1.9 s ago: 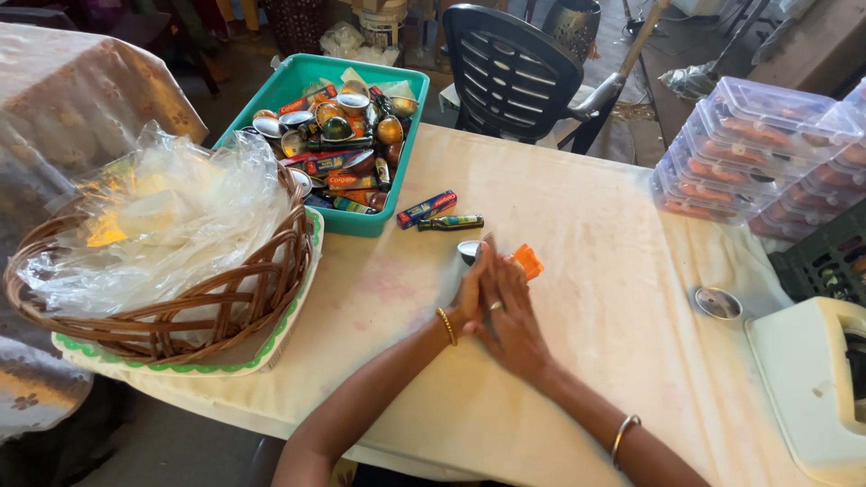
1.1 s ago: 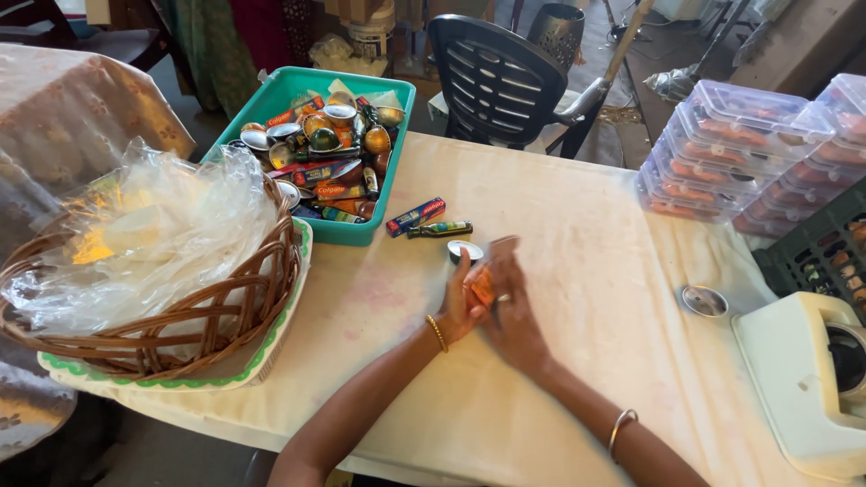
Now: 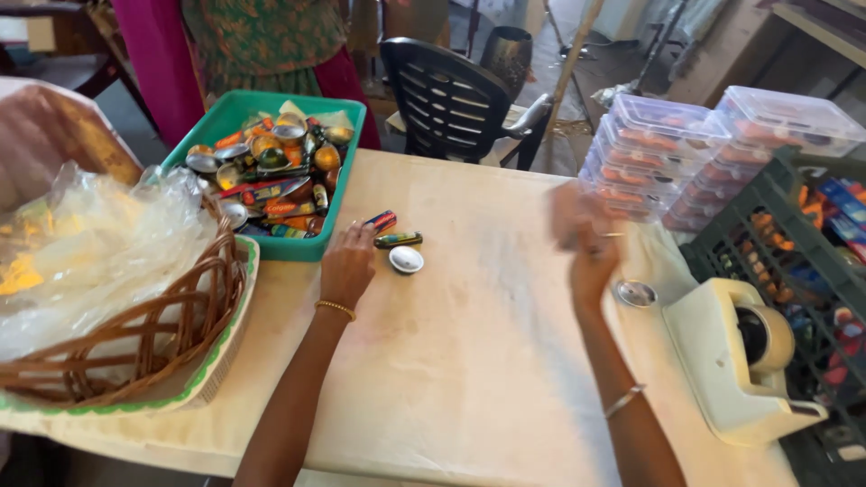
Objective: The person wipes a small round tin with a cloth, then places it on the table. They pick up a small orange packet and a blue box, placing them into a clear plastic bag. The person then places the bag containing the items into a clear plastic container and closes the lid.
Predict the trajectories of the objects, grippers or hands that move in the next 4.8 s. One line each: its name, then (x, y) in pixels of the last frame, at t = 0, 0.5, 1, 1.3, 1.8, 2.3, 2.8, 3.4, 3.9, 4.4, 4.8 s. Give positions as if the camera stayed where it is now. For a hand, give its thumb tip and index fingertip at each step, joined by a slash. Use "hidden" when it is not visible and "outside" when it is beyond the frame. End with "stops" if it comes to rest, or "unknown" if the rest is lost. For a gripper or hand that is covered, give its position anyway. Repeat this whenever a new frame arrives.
blue and red toothpaste box: (375, 226) (361, 226) (404, 220) (441, 250) (461, 250) (463, 273) (456, 273) (447, 273) (434, 266) (449, 262) (456, 269)
small round dark tin with silver base: (406, 260) (406, 260) (406, 260) (397, 244) (377, 244) stops
small pinkish-brown cloth: (571, 214) (513, 233) (460, 250) (464, 241) (435, 252) (445, 263) (446, 268) (457, 267) (466, 266) (486, 251) (482, 255)
left hand: (366, 243)/(367, 224) (355, 245)/(348, 225) (386, 243)/(382, 225) (418, 269)/(422, 258) (437, 275)/(424, 252) (440, 268)/(433, 253) (440, 268)/(433, 254) (446, 275)/(444, 269) (413, 254)/(417, 254) (432, 265)/(431, 262) (446, 277)/(439, 263)
right hand: (582, 219)/(590, 203) (586, 228)/(617, 210) (479, 272)/(471, 258) (477, 264)/(486, 234) (435, 289)/(423, 264) (442, 288)/(440, 259) (443, 288)/(446, 259) (448, 289)/(451, 255) (457, 286)/(462, 254) (479, 264)/(491, 240) (489, 258)/(482, 249)

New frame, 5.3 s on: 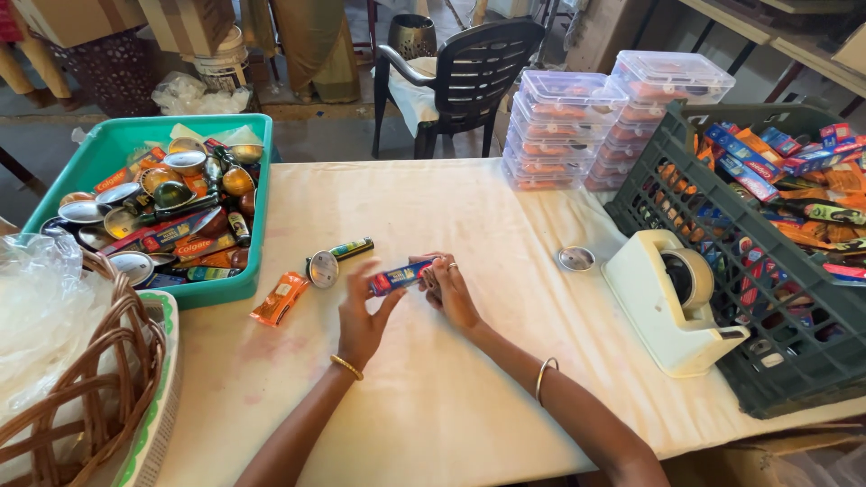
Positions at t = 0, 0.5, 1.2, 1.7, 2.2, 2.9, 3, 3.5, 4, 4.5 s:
blue and red toothpaste box: (405, 275) (372, 277) (400, 319) (419, 316) (416, 320) (420, 280) (423, 278) (417, 277) (411, 279) (408, 278)
small pinkish-brown cloth: (424, 264) (426, 247) (393, 272) hidden hidden (437, 256) (441, 251) (428, 257) (415, 262) (425, 256)
left hand: (405, 291)/(386, 267) (366, 277)/(382, 272) (390, 286)/(407, 304) (441, 335)/(421, 316) (431, 318)/(422, 330) (406, 300)/(401, 280) (407, 298)/(402, 280) (394, 305)/(386, 262) (405, 299)/(402, 287) (402, 291)/(399, 282)
right hand: (439, 257)/(417, 259) (421, 287)/(427, 253) (402, 317)/(387, 284) (415, 305)/(425, 289) (426, 305)/(421, 282) (446, 248)/(437, 256) (447, 248)/(446, 248) (389, 320)/(380, 283) (428, 278)/(414, 255) (436, 271)/(422, 246)

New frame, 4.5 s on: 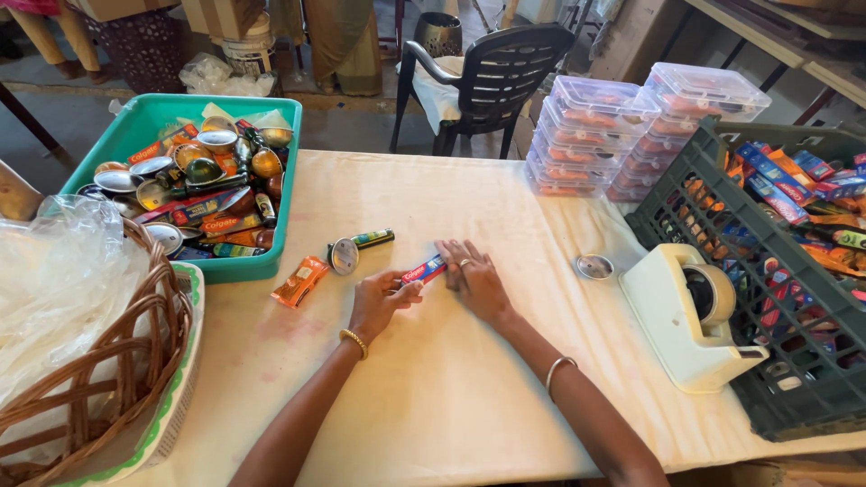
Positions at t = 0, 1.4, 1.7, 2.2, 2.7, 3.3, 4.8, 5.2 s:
blue and red toothpaste box: (424, 272) (426, 270) (439, 275) (419, 261) (400, 255) (405, 261) stops
small pinkish-brown cloth: (445, 250) (446, 251) (459, 249) (477, 247) (552, 243) (557, 249) stops
left hand: (419, 284)/(416, 275) (408, 271)/(413, 274) (420, 296)/(403, 245) (409, 286)/(403, 267) (395, 281)/(389, 268) (93, 186)/(62, 153) (425, 267)/(419, 261) (424, 268)/(424, 258)
right hand: (454, 266)/(442, 240) (456, 270)/(441, 245) (422, 295)/(407, 269) (496, 256)/(477, 245) (541, 249)/(548, 236) (487, 260)/(487, 253) (485, 249)/(465, 247) (466, 262)/(464, 262)

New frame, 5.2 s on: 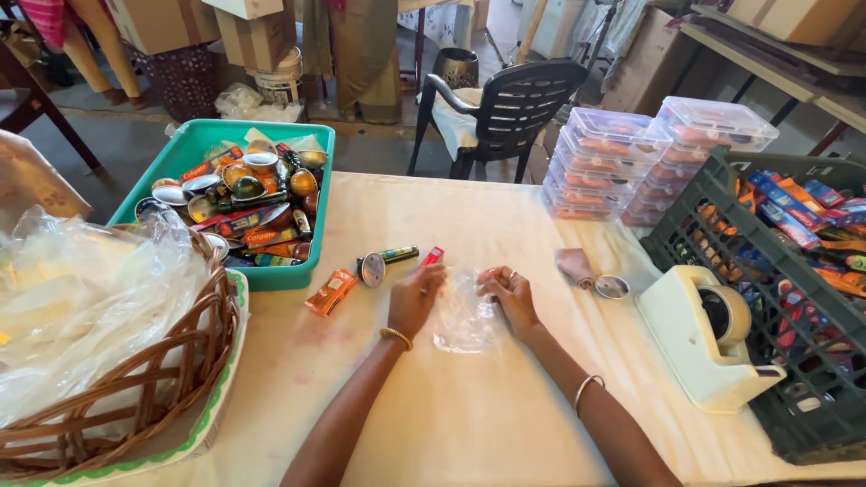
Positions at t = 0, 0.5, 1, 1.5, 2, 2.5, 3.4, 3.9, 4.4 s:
clear plastic bag: (464, 311) (477, 296) (461, 290) (457, 274) (480, 254) (477, 267) (433, 283) (430, 307) (422, 321)
left hand: (446, 280)/(446, 270) (456, 285)/(446, 278) (428, 270)/(426, 270) (418, 260)/(414, 259) (436, 275)/(423, 270) (434, 282)/(427, 293) (395, 259)/(394, 266) (425, 261)/(411, 238) (424, 258)/(419, 255)
right hand: (485, 276)/(483, 276) (503, 263)/(499, 265) (470, 290)/(469, 287) (477, 280)/(485, 278) (487, 273)/(485, 274) (496, 268)/(492, 273) (476, 277)/(472, 273) (457, 300)/(456, 297) (450, 314)/(449, 311)

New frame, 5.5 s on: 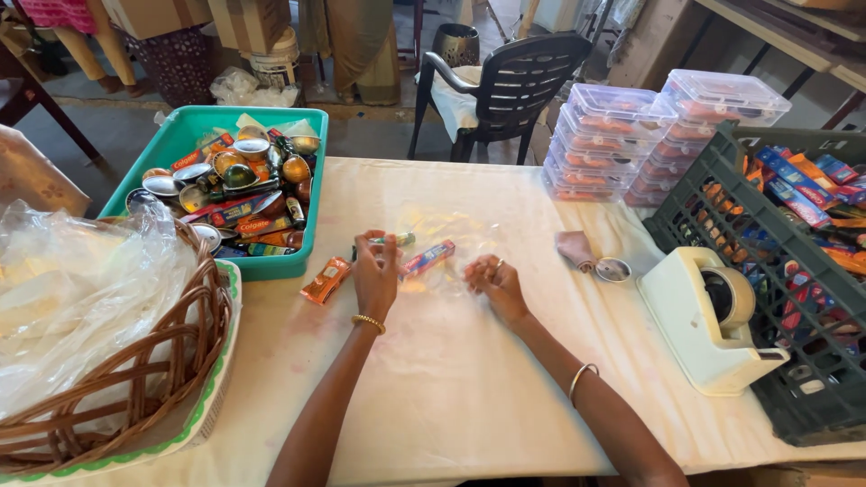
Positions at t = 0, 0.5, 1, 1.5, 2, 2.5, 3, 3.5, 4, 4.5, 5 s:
clear plastic bag: (444, 250) (448, 248) (437, 253) (450, 245) (460, 256) (460, 263) (452, 280) (452, 282) (443, 283) (457, 291) (458, 279)
left hand: (391, 235)/(382, 237) (400, 240)/(397, 241) (388, 237)/(388, 241) (399, 243)/(396, 247) (425, 269)/(416, 261) (428, 276)/(421, 272) (415, 259)/(409, 260) (415, 257)/(410, 257) (401, 252)/(399, 254) (420, 257)/(424, 257) (450, 284)/(431, 234)
right hand: (469, 274)/(472, 271) (474, 269)/(479, 267) (480, 263)/(469, 267) (484, 264)/(486, 264) (503, 255)/(512, 240) (493, 258)/(494, 254) (502, 252)/(508, 244) (496, 256)/(497, 256) (500, 252)/(489, 255) (469, 285)/(442, 268) (445, 297)/(442, 254)

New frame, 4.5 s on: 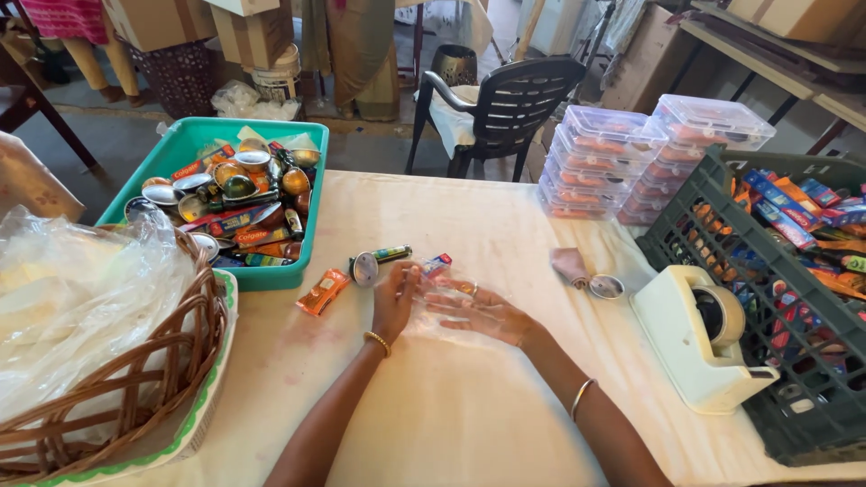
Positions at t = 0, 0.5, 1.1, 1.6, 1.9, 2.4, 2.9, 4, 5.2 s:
blue and red toothpaste box: (429, 269) (429, 269) (429, 269) (429, 269) (429, 269) (429, 269) (494, 285) (507, 268) (450, 280)
small orange packet: (322, 291) (322, 291) (322, 291) (362, 279) (385, 271) (422, 260) (447, 278) (447, 278) hidden
small round dark tin with silver base: (363, 269) (363, 269) (363, 269) (389, 263) (405, 259) (435, 252) (473, 271) stops
miniature dark green bottle: (387, 256) (387, 256) (387, 256) (387, 256) (387, 256) (418, 225) (422, 239) stops
clear plastic bag: (453, 306) (454, 294) (422, 297) (325, 243) (352, 253) (337, 254) (370, 272) (364, 270) (400, 268)
left hand: (417, 271)/(421, 271) (447, 298)/(428, 248) (414, 284)/(428, 249) (304, 244)/(317, 196) (332, 244)/(347, 205) (331, 243)/(330, 217) (356, 253)/(363, 244) (352, 250)/(359, 242) (397, 264)/(407, 242)
right hand: (466, 299)/(438, 282) (441, 311)/(439, 268) (424, 344)/(416, 302) (375, 332)/(370, 298) (325, 297)/(328, 262) (421, 275)/(422, 253) (484, 269)/(496, 247) (510, 281)/(516, 262) (455, 294)/(474, 272)

